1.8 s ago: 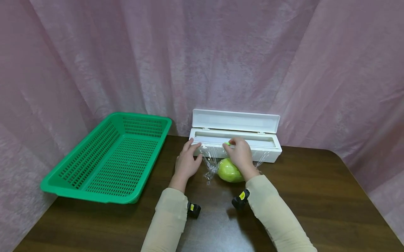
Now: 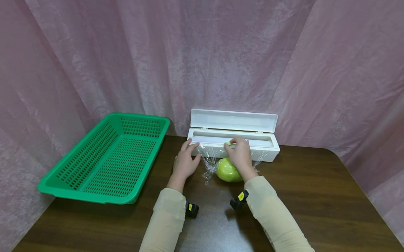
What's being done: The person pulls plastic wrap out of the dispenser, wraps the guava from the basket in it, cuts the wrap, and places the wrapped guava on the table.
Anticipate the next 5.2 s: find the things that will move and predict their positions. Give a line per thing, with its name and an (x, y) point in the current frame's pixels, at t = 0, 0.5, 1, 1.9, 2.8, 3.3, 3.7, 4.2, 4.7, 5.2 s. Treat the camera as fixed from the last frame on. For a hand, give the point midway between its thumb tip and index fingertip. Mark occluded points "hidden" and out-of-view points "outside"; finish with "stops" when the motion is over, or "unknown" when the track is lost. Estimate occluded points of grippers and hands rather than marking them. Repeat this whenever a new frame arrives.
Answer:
right hand: (225, 143) (226, 143) (226, 143) (228, 143) (230, 143) stops

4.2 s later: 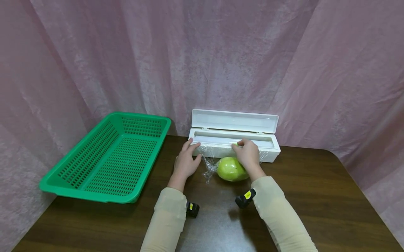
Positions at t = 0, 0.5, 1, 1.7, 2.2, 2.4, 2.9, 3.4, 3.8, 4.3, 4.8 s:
small green slide cutter: (236, 144) (237, 144) (237, 145) (238, 145) (239, 145) (239, 145) (241, 145) (242, 145) (245, 146) stops
right hand: (232, 144) (233, 144) (234, 144) (235, 144) (236, 144) (237, 144) (237, 144) (238, 144) (242, 145) stops

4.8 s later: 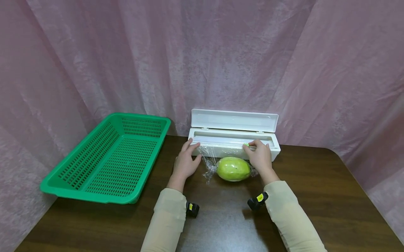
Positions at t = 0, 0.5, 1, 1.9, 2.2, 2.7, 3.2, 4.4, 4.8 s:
small green slide cutter: (247, 145) (248, 145) (250, 145) (250, 145) (250, 146) (252, 145) (254, 145) stops
right hand: (244, 145) (245, 145) (246, 145) (248, 145) (248, 144) (249, 145) (251, 146) stops

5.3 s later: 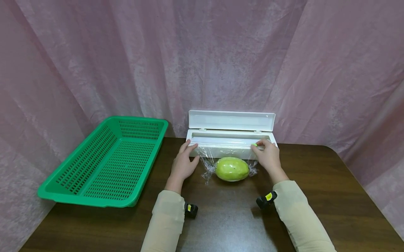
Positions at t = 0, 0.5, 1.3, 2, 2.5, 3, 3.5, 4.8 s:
small green slide cutter: (254, 145) (256, 145) (257, 145) (258, 145) (259, 145) (261, 145) (262, 145) (267, 146)
right hand: (252, 145) (253, 145) (254, 145) (256, 145) (256, 145) (258, 146) (259, 145) (263, 145)

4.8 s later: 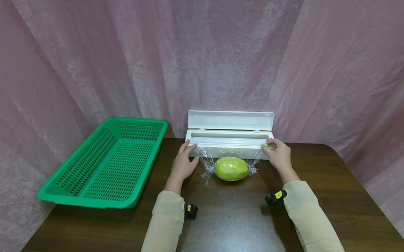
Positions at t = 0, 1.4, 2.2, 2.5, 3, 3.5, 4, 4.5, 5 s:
right hand: (262, 145) (265, 144) (266, 144) (267, 144) (270, 145) (274, 149) (268, 150) (265, 149) (261, 147)

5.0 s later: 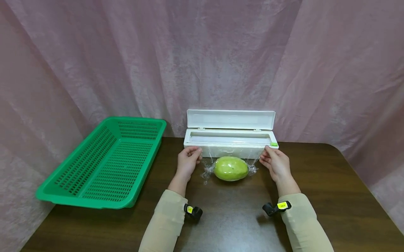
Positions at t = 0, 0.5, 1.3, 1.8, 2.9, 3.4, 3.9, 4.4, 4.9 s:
left hand: (199, 149) (197, 148) (196, 149) (196, 153) (195, 158) (195, 160) (195, 161) (191, 152) (207, 153)
right hand: (261, 147) (264, 148) (268, 152) (269, 157) (273, 164) (271, 170) (271, 171) (272, 165) (272, 163)

